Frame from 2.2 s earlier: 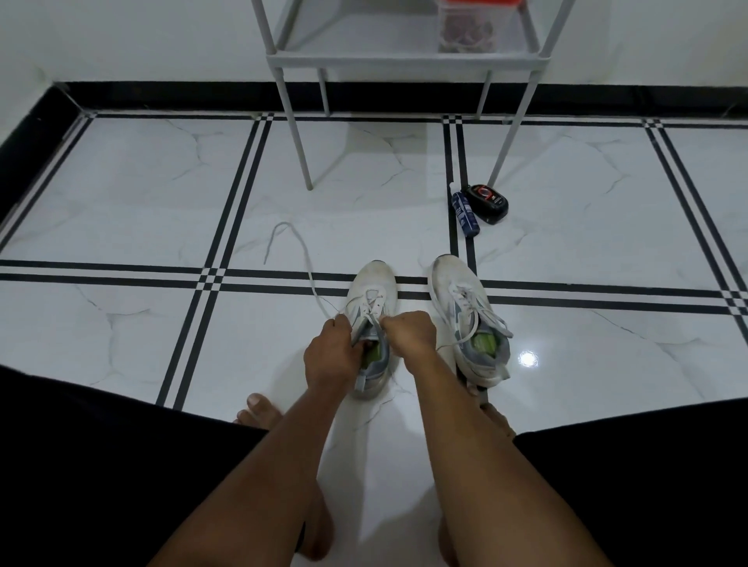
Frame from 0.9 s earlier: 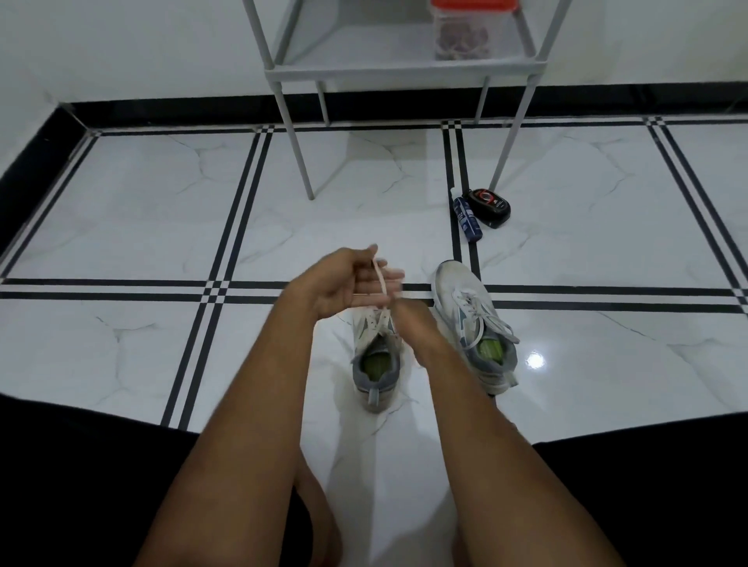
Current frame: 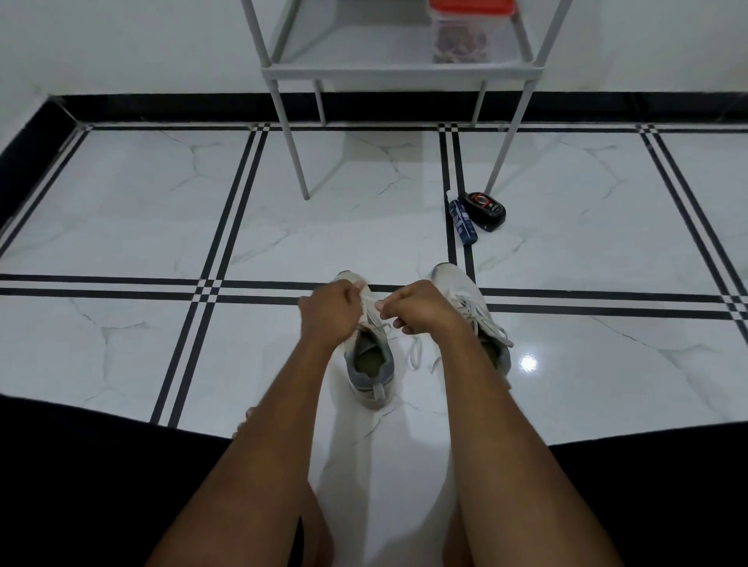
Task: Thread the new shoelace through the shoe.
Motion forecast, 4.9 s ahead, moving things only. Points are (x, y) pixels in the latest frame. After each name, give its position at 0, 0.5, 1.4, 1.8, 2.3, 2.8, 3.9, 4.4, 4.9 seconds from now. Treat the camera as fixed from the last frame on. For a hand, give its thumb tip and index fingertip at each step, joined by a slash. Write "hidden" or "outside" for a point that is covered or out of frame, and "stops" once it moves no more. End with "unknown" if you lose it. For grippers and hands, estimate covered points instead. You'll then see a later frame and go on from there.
white shoelace: (372, 312) (369, 311) (362, 330) (369, 331) (365, 331) (369, 332) (366, 336) (361, 332) (370, 330)
left hand: (354, 282)/(356, 301) (372, 309)/(372, 301) (349, 332)/(352, 339) (357, 331)/(351, 343) (349, 328)/(351, 331) (355, 325)/(355, 332) (353, 335)/(361, 332) (351, 333)/(337, 337) (349, 336)/(335, 353)
right hand: (381, 313)/(384, 312) (376, 302)/(382, 296) (375, 336)/(378, 345) (384, 331)/(383, 341) (385, 333)/(379, 336) (384, 333)/(379, 337) (376, 329)/(371, 335) (373, 330)/(369, 336) (391, 297)/(403, 326)

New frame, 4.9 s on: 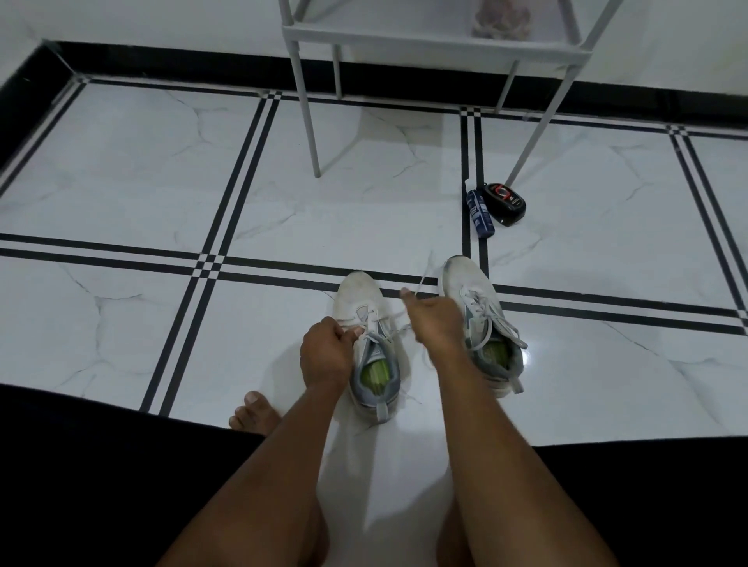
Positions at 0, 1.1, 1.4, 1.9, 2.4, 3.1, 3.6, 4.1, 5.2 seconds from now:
white sneaker with green insole: (369, 345) (373, 347) (373, 348) (375, 353) (375, 353) (374, 348) (373, 348) (374, 350) (372, 363)
white shoelace: (380, 320) (379, 324) (380, 321) (387, 308) (399, 314) (406, 332) (383, 325) (377, 331) (375, 341)
left hand: (357, 325)/(342, 342) (355, 333)/(352, 332) (351, 335)/(351, 333) (352, 256)/(372, 299) (411, 293)/(417, 297) (372, 314)/(365, 326) (373, 330)/(355, 339) (373, 331)/(355, 335) (368, 361)/(360, 350)
right hand: (404, 288)/(414, 319) (382, 320)/(390, 324) (381, 279)/(384, 277) (399, 264)/(391, 261) (420, 233)/(402, 269) (455, 230)/(442, 237) (391, 313)/(386, 319) (385, 335)/(383, 340) (386, 347)/(381, 353)

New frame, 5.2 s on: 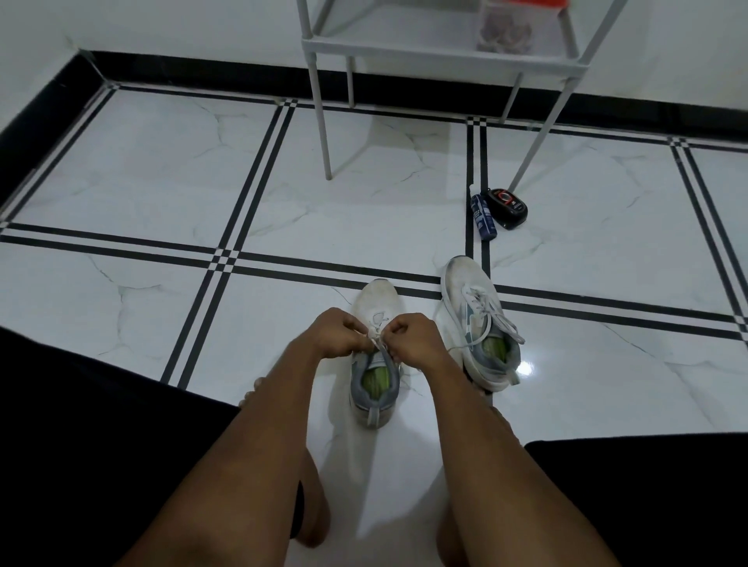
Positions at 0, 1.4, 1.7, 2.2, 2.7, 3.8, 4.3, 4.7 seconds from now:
white sneaker with green insole: (376, 352) (373, 353) (372, 350) (381, 334) (384, 330) (383, 337) (385, 335) (388, 333)
white shoelace: (380, 332) (375, 333) (374, 332) (379, 319) (381, 316) (379, 316) (390, 322) (391, 319)
left hand: (373, 350)/(365, 341) (361, 344)/(366, 341) (359, 341)/(361, 341) (352, 265)/(345, 282) (367, 285)/(353, 297) (359, 303)/(366, 300) (383, 324)/(386, 327) (377, 323)/(383, 318)
right hand: (390, 338)/(385, 343) (379, 340)/(373, 341) (375, 336)/(371, 336) (356, 361)/(401, 342) (360, 355)/(389, 347) (390, 340)/(393, 339) (408, 329)/(402, 336) (408, 331)/(401, 334)

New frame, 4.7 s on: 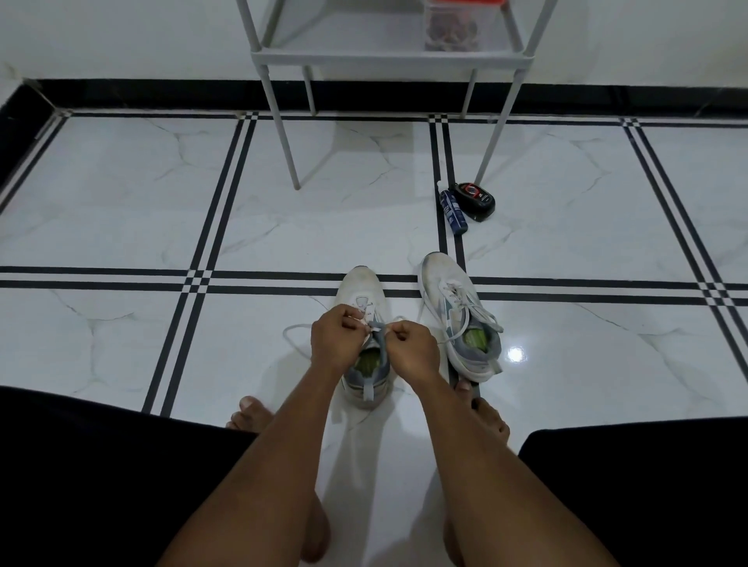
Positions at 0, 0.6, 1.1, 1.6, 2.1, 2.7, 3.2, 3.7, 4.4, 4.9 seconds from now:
white shoelace: (370, 323) (370, 323) (368, 321) (365, 317) (368, 316) (367, 316) (374, 309) (373, 293) (368, 305) (374, 320)
left hand: (357, 328)/(362, 322) (361, 335)/(364, 323) (356, 333)/(351, 325) (357, 327)/(340, 346) (358, 326)/(343, 343) (357, 330)/(343, 344) (360, 332)/(342, 346) (328, 222)/(368, 247) (371, 263)/(374, 266) (360, 336)/(352, 331)
right hand: (388, 332)/(382, 336) (380, 334)/(377, 331) (375, 327)/(373, 323) (383, 313)/(383, 326) (384, 298)/(415, 308) (367, 309)/(388, 323) (401, 199)/(401, 198) (370, 263)/(368, 266) (381, 282)/(372, 285) (407, 252)/(402, 255)

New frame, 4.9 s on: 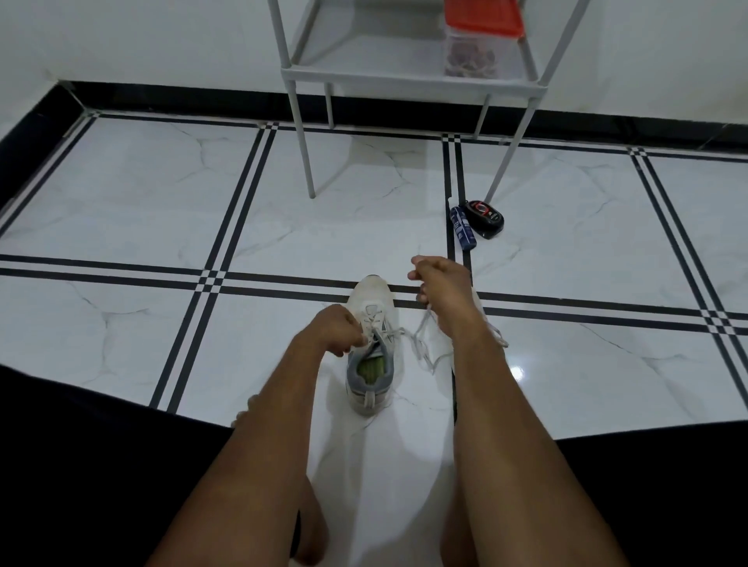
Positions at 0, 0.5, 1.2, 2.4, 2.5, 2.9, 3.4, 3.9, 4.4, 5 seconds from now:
white sneaker with green insole: (372, 344) (370, 343) (365, 343) (366, 336) (369, 334) (370, 335) (369, 337) (363, 336) stops
white shoelace: (383, 327) (369, 323) (361, 327) (366, 324) (364, 319) (367, 320) (368, 322) (364, 317) (366, 298) (371, 264)
left hand: (369, 343)/(361, 337) (354, 345)/(361, 342) (353, 345)/(360, 343) (354, 327)/(349, 330) (321, 286)/(319, 293) (334, 293)/(342, 306) (358, 318)/(350, 335) (348, 318)/(353, 332) (359, 215)/(372, 228) (369, 149)/(381, 159)
right hand: (419, 264)/(414, 267) (378, 334)/(374, 340) (376, 341)/(375, 334) (349, 363)/(399, 339) (350, 362)/(400, 337) (353, 354)/(388, 347) (381, 326)/(377, 335) (385, 320)/(373, 326) (399, 223)/(381, 232) (403, 164)/(392, 174)

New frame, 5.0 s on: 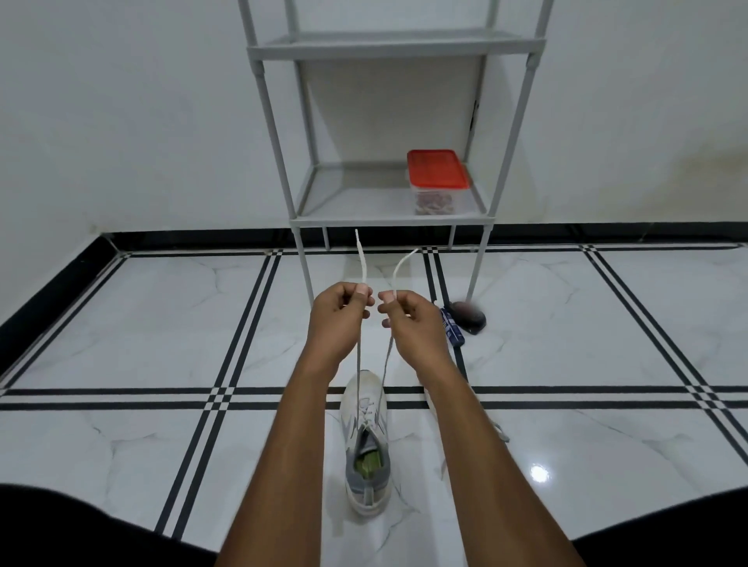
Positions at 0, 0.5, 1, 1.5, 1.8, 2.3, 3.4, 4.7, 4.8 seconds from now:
white shoelace: (370, 374) (373, 358) (370, 352) (370, 350) (370, 349) (366, 374) (369, 401) (370, 393) (369, 393)
left hand: (361, 285)/(371, 291) (370, 269)/(373, 269) (369, 255)/(372, 252) (368, 253)/(371, 249) (368, 253)/(372, 250) (346, 326)/(334, 330) (368, 339)/(374, 373) (351, 360)/(361, 358) (332, 350)/(338, 345)
right hand: (389, 292)/(381, 300) (390, 271)/(392, 272) (384, 264)/(382, 262) (384, 260)/(380, 259) (384, 260)/(382, 258) (389, 326)/(406, 320) (376, 374)/(373, 385) (378, 376)/(383, 377) (382, 367)/(387, 375)

